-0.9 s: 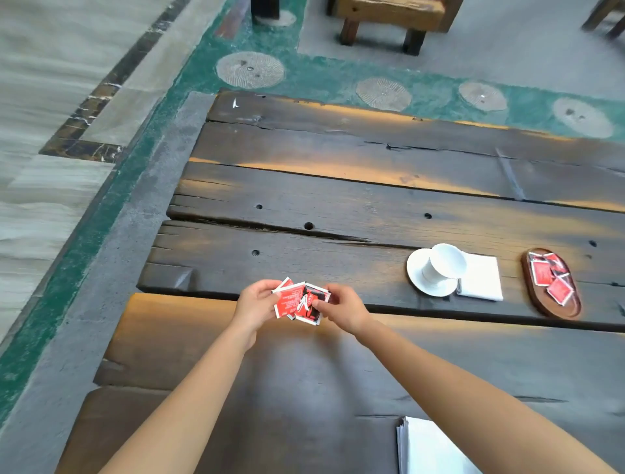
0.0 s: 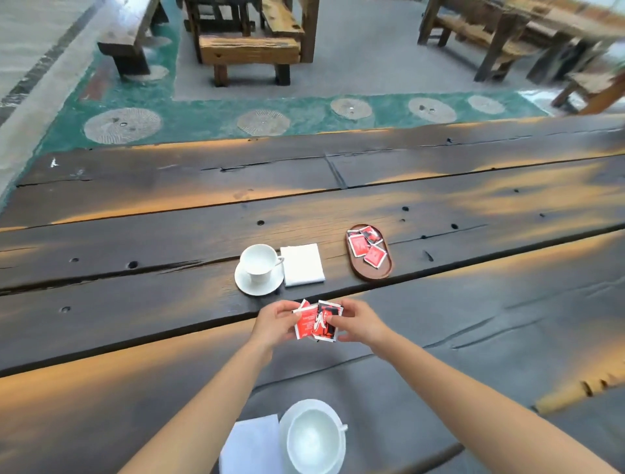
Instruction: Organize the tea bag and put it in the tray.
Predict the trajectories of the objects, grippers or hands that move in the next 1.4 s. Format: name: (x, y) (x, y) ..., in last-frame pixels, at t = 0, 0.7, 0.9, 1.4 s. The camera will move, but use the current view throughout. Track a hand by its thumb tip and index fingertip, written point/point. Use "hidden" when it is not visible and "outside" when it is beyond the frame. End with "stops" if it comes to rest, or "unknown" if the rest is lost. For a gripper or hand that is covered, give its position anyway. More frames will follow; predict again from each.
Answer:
bunch of red tea bags: (317, 321) (381, 266) (376, 260) (371, 259)
left hand: (300, 314)/(302, 309) (367, 261)/(364, 258) (362, 255)/(357, 252) (366, 260)/(357, 253)
right hand: (326, 316)/(324, 313) (388, 264)/(388, 262) (381, 257)/(381, 255) (376, 259)/(384, 250)

